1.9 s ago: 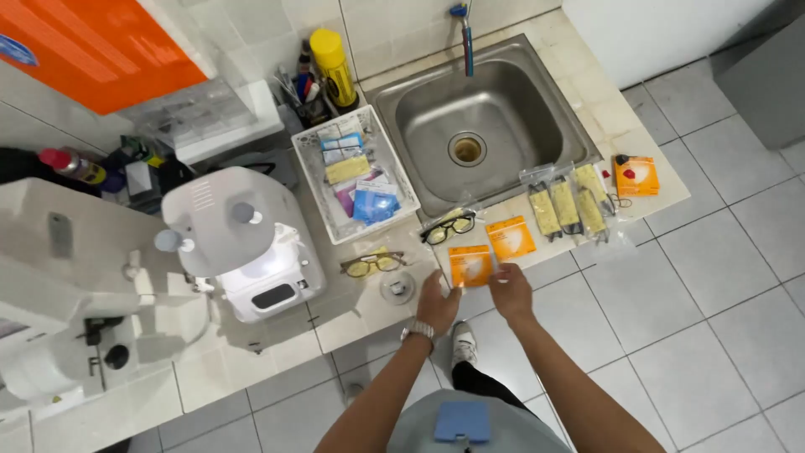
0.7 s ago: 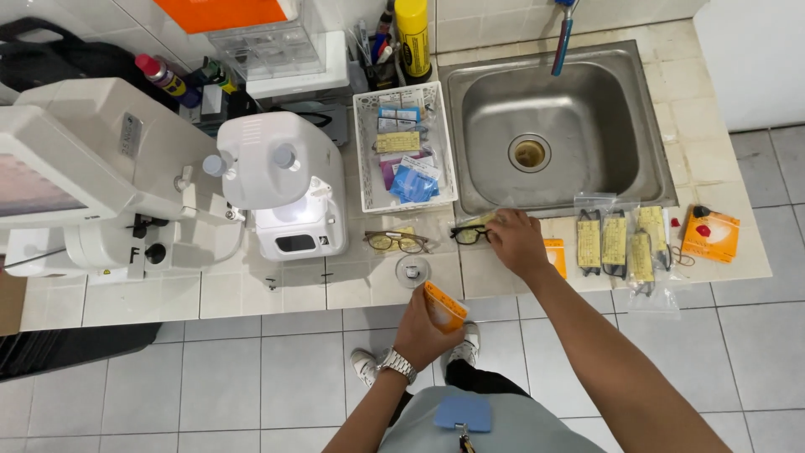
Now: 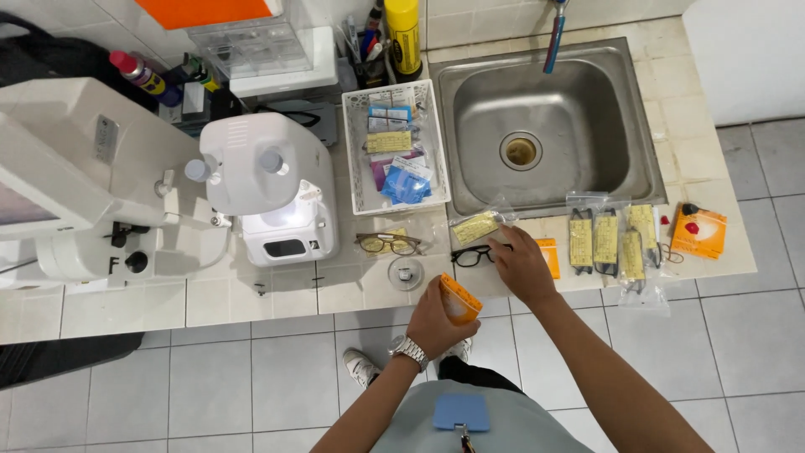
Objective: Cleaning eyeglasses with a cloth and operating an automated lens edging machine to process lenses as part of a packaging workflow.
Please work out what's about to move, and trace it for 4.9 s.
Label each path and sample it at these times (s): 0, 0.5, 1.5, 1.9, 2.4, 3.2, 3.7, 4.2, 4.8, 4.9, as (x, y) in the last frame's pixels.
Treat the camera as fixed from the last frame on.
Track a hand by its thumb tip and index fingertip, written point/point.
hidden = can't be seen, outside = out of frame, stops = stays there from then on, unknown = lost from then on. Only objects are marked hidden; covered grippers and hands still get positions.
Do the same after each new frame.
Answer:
orange lens envelope: (459, 301) (494, 304) (490, 312) (608, 261) (714, 236) (693, 250) hidden hidden hidden hidden
clear round lens: hidden hidden (525, 342) (605, 297) (706, 274) (416, 355) (254, 314) (132, 277) stops
left hand: (482, 324)/(442, 278) (496, 334)/(469, 281) (473, 291)/(463, 288) (444, 296)/(451, 302) (424, 339)/(429, 353) (397, 339)/(409, 342) (160, 338)/(170, 322) (99, 273)/(119, 265) (96, 275)/(122, 265) (105, 266)/(122, 277)
right hand: (496, 254)/(487, 241) (516, 288)/(502, 280) (500, 318)/(495, 301) (607, 266)/(603, 269) (719, 254)/(716, 254) (424, 346)/(423, 339) (259, 307)/(263, 294) (145, 265)/(160, 255) (149, 258)/(168, 249) (139, 260)/(165, 248)

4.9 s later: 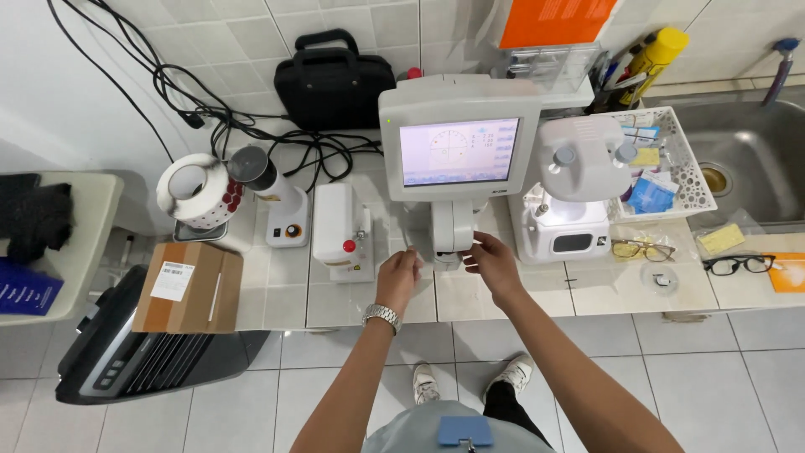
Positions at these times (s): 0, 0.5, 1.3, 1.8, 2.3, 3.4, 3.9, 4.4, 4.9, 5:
left hand: (412, 252)/(423, 264) (422, 248)/(426, 241) (431, 247)/(430, 235) (431, 245)/(433, 234) (431, 244)/(432, 234) (431, 247)/(431, 234) stops

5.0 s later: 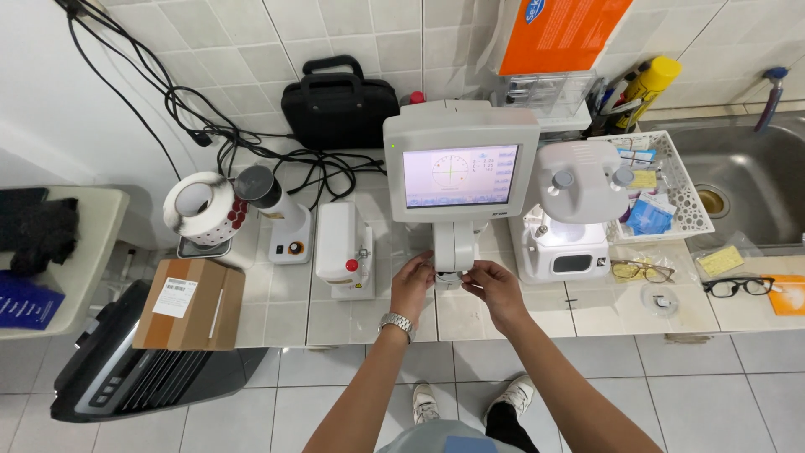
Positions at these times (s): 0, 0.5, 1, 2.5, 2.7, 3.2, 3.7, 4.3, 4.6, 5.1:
right hand: (470, 269)/(467, 266) (470, 269)/(466, 267) (470, 269)/(466, 268) (475, 264)/(479, 255) (477, 263)/(479, 253) (470, 270)/(465, 264) (471, 270)/(465, 264) (481, 244)/(480, 233) (476, 235)/(473, 235) (477, 232)/(474, 231)

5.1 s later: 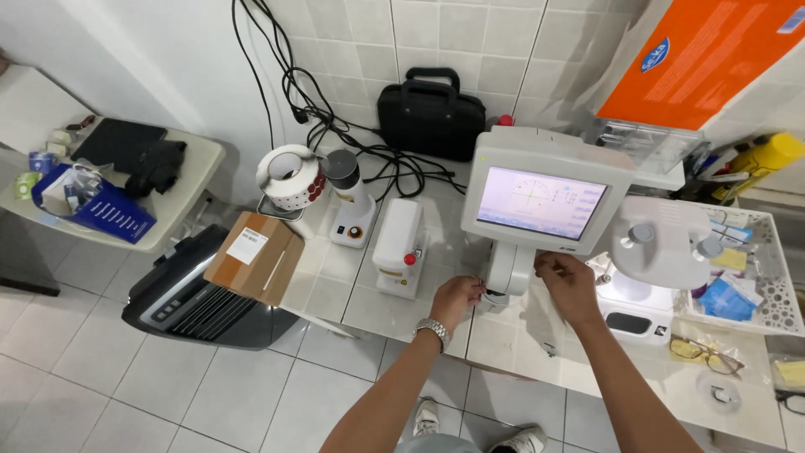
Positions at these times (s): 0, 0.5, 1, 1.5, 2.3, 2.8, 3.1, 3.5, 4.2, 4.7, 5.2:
clear round lens: (494, 299) (493, 300) (492, 301) (490, 299) (493, 298) (496, 297) (495, 297) (497, 299) (498, 300) (537, 307) (598, 362)
left hand: (477, 277)/(481, 282) (474, 276)/(478, 279) (472, 276)/(475, 280) (474, 276)/(477, 280) (476, 272)/(480, 277) (476, 273)/(480, 276) (475, 274)/(480, 277) (476, 274)/(481, 278) (481, 293)/(491, 295) (505, 333)/(488, 298) (592, 386)/(602, 336)
right hand: (538, 263)/(535, 261) (539, 265)/(536, 269) (538, 264)/(533, 267) (529, 266)/(529, 275) (536, 261)/(534, 256) (537, 259)/(535, 264) (532, 264)/(532, 278) (534, 264)/(534, 276) (521, 294)/(511, 299) (549, 320)/(537, 322) (628, 368)/(613, 379)

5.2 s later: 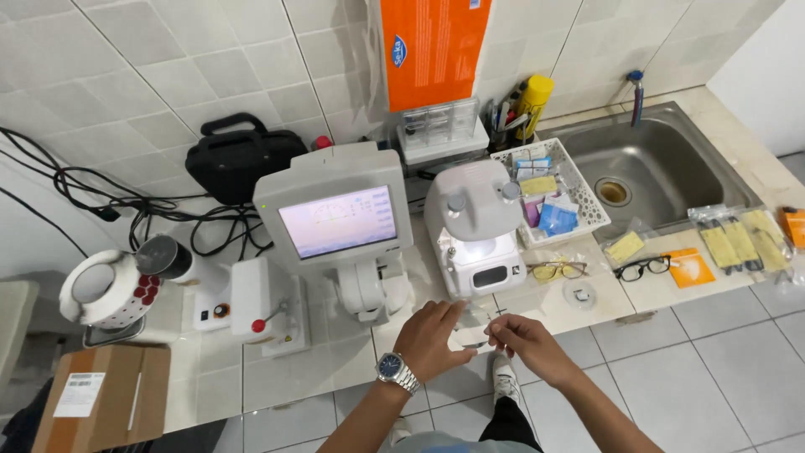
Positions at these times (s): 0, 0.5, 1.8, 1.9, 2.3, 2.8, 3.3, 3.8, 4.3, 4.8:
clear round lens: (472, 330) (518, 309) (634, 400) (647, 427) (567, 344) (679, 378) (704, 396) (693, 392) (685, 376) (688, 371)
white marker pen: hidden (514, 121) (628, 311) (639, 326) outside outside outside outside outside outside
left hand: (475, 353)/(465, 305) (536, 319)/(498, 288) (648, 446)/(618, 362) outside/(629, 387) (565, 371)/(550, 307) (629, 392)/(658, 332) (676, 394)/(698, 355) (671, 389)/(687, 352) (653, 380)/(684, 337) (641, 373)/(678, 329)
right hand: (494, 323)/(489, 337) (528, 123)/(518, 108) (599, 324)/(585, 326) (611, 339)/(595, 337) (713, 379)/(751, 365) (716, 433)/(757, 437) (723, 448)/outside (704, 435)/(739, 438) (745, 415)/(767, 419) (746, 426)/(771, 425)

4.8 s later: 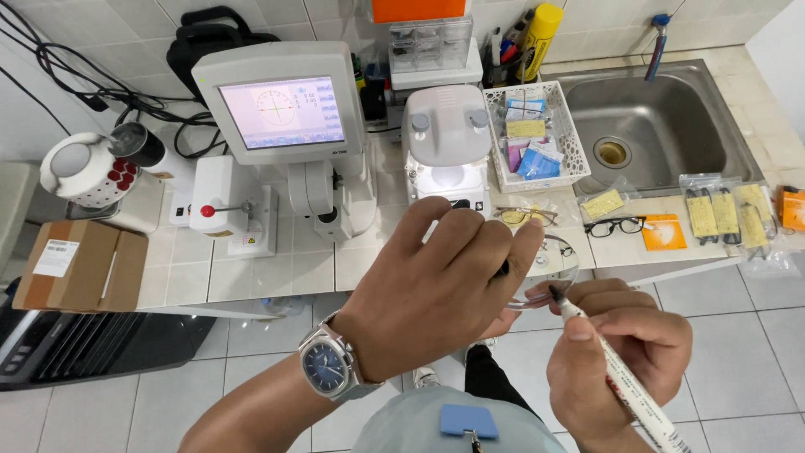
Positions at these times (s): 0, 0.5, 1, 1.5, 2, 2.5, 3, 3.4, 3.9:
clear round lens: (543, 271) (549, 270) (524, 263) (524, 290) (569, 253) (524, 246) (510, 242) (533, 268) (552, 289)
white marker pen: (620, 374) (595, 378) (651, 346) (619, 245) (601, 185) (524, 40) hidden hidden hidden
left hand: (510, 275)/(535, 223) (526, 258)/(535, 225) (513, 283)/(507, 214) (509, 303)/(494, 267) (577, 282)/(570, 208) (544, 260)/(507, 231) (531, 254)/(495, 221) (524, 285)/(514, 252) (467, 296)/(458, 260)
right hand: (576, 322)/(605, 327) (535, 320)/(564, 325) (568, 286)/(605, 285) (546, 260)/(554, 244) (567, 204)/(562, 197) (525, 36)/(525, 43) (533, 117)/(530, 113) (519, 281)/(523, 251) (539, 301)/(561, 276)

